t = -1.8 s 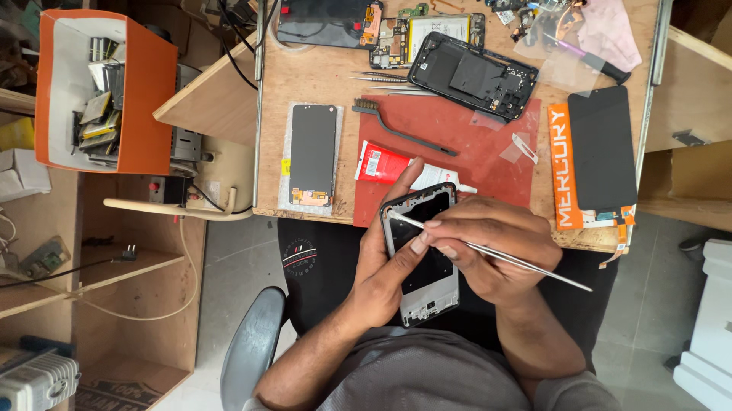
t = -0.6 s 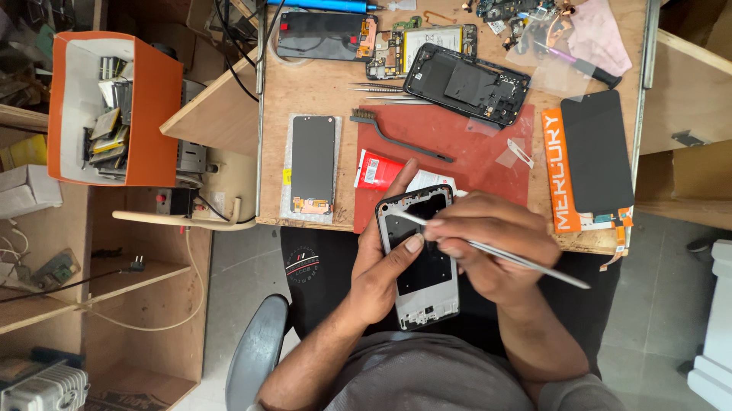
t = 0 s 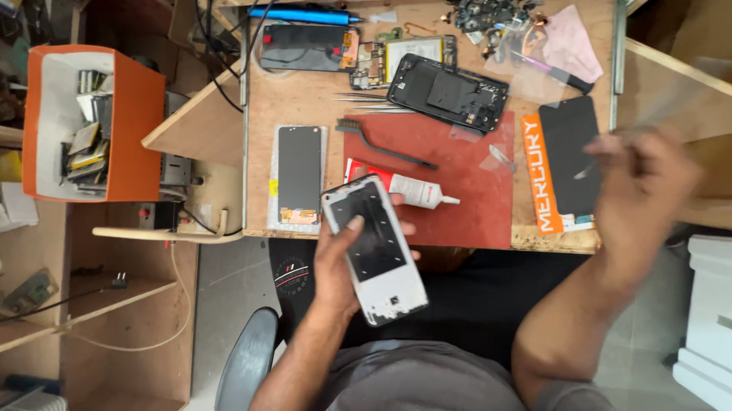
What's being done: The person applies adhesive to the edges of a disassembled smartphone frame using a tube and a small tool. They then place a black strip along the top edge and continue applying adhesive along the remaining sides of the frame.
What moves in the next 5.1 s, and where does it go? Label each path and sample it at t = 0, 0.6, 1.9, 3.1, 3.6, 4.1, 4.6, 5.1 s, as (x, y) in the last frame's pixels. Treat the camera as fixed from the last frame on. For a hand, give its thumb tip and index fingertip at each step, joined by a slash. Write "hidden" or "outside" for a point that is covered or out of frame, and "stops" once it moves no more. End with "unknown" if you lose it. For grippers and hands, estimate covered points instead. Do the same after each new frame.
silver and black smartphone frame: (374, 250) (361, 250) (381, 230) (358, 231) (383, 200) stops
thin metal scraper tool: (640, 128) (517, 123) (500, 144) stops
red and white adhesive tube: (395, 185) (395, 185) (395, 185) (382, 175) (537, 130) (495, 175) (437, 203) (429, 204)
small white tube cap: (452, 200) (452, 200) (446, 187) (451, 151) stops
left hand: (359, 216)/(371, 177) (341, 224)/(345, 178) (356, 206)/(374, 163) (304, 214)/(370, 184) (333, 186)/(379, 148) (340, 184)/(390, 154) (346, 188)/(395, 160) (349, 190)/(393, 164)
right hand: (600, 138)/(595, 152) (498, 150)/(521, 117) (446, 195)/(445, 185) (412, 199)/(399, 163) (552, 142)/(549, 99) (503, 192)/(489, 145) (416, 213)/(441, 175) (408, 214)/(430, 180)

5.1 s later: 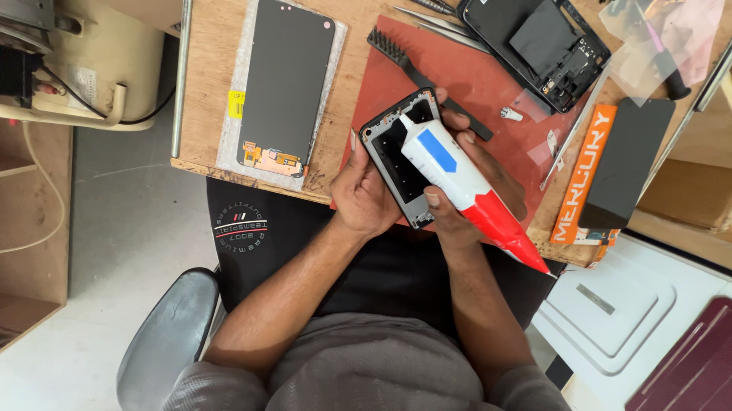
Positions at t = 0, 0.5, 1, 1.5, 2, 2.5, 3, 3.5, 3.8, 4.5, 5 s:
red and white adhesive tube: (469, 190) (472, 190) (472, 189) (470, 189) (468, 190) (464, 194) (462, 196) (456, 199) (455, 199) (451, 201) (448, 203)
right hand: (428, 190)/(465, 144) (432, 190)/(467, 144) (430, 187)/(466, 141) (428, 187)/(465, 140) (427, 187)/(459, 140) (421, 191)/(457, 140) (419, 192)/(453, 141) (413, 197)/(450, 140) (411, 200)/(446, 142) (407, 198)/(439, 143) (403, 202)/(438, 148)

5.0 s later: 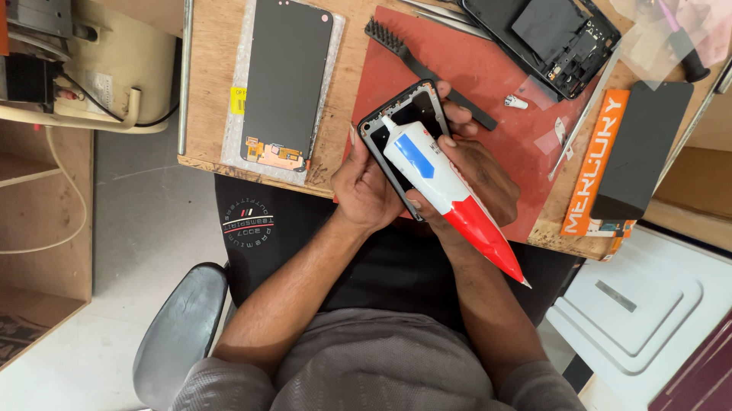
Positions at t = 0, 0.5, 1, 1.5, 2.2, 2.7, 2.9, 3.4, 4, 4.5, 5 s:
silver and black smartphone frame: (406, 150) (409, 148) (410, 148) (413, 148) (425, 150) (434, 148) stops
red and white adhesive tube: (450, 196) (447, 197) (443, 198) (443, 201) (481, 176) (469, 184) (468, 181) (467, 184) (466, 189) (464, 193) (463, 194)
left hand: (343, 124)/(439, 100) (340, 125)/(441, 99) (344, 123)/(439, 102) (349, 125)/(415, 107) (347, 80)/(461, 73) (356, 73)/(487, 57) (357, 71)/(487, 58) (362, 71)/(492, 58) (363, 71)/(497, 62) stops
right hand: (404, 195)/(441, 140) (401, 196)/(440, 142) (396, 198)/(436, 144) (398, 199)/(436, 144) (442, 184)/(472, 122) (424, 177)/(455, 119) (423, 176)/(456, 119) (421, 178)/(452, 123) (418, 181)/(452, 127) (416, 188)/(450, 133) (413, 194)/(445, 134)

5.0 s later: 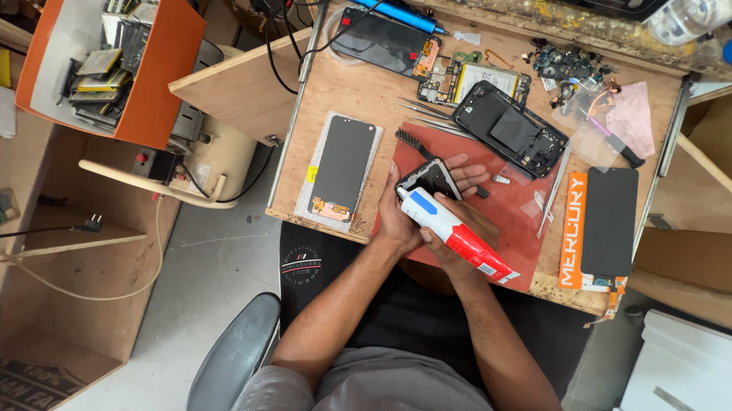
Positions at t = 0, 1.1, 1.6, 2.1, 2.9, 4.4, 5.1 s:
red and white adhesive tube: (453, 232) (456, 233) (456, 234) (458, 234) (462, 234) (465, 213) (508, 238)
right hand: (419, 229)/(439, 195) (421, 229)/(438, 195) (422, 232)/(439, 198) (423, 230)/(440, 198) (427, 231)/(445, 197) (454, 237)/(455, 172) (496, 262)/(481, 195)

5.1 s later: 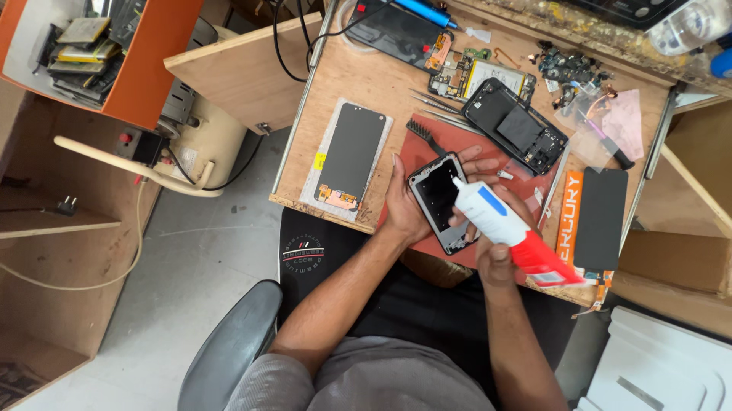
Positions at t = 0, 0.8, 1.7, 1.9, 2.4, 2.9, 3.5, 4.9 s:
silver and black smartphone frame: (444, 204) (445, 209) (446, 211) (447, 210) (447, 210) (446, 209) (447, 209) (452, 322)
red and white adhesive tube: (512, 234) (472, 245) (471, 246) (472, 246) (474, 247) (475, 247) (475, 248) (687, 258)
left hand: (387, 154)/(479, 150) (386, 158)/(483, 166) (389, 160)/(484, 168) (389, 160)/(484, 168) (389, 160)/(484, 167) (389, 160)/(485, 164) (390, 159)/(484, 166) (430, 275)/(486, 300)
right hand: (502, 257)/(485, 191) (448, 246)/(458, 206) (444, 246)/(456, 207) (445, 247)/(457, 207) (446, 244)/(459, 207) (447, 244)/(460, 209) (449, 245)/(461, 211) outside/(658, 248)

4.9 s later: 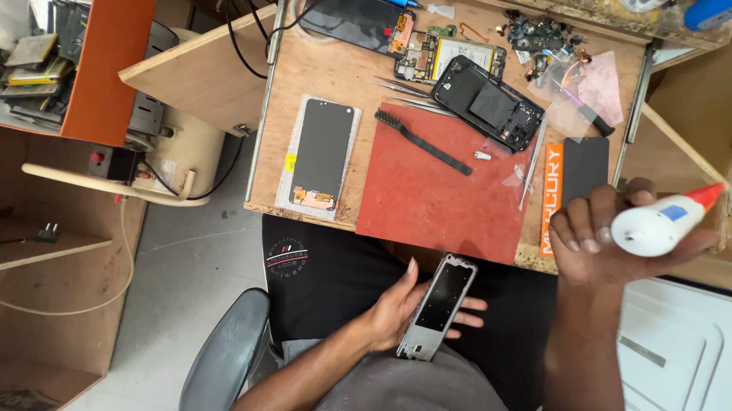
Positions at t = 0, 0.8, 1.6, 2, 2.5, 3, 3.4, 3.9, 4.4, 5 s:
silver and black smartphone frame: (437, 307) (426, 199) stops
red and white adhesive tube: (666, 221) (455, 246) (441, 246) stops
left hand: (410, 262)/(470, 280) (408, 167)/(439, 188) (409, 171)/(439, 193) stops
right hand: (721, 240)/(636, 214) (415, 254)/(426, 212) (395, 249)/(410, 211) (395, 250)/(410, 211) (395, 249)/(411, 211) (396, 248)/(413, 210) (398, 247)/(415, 210) (399, 242)/(417, 209) stops

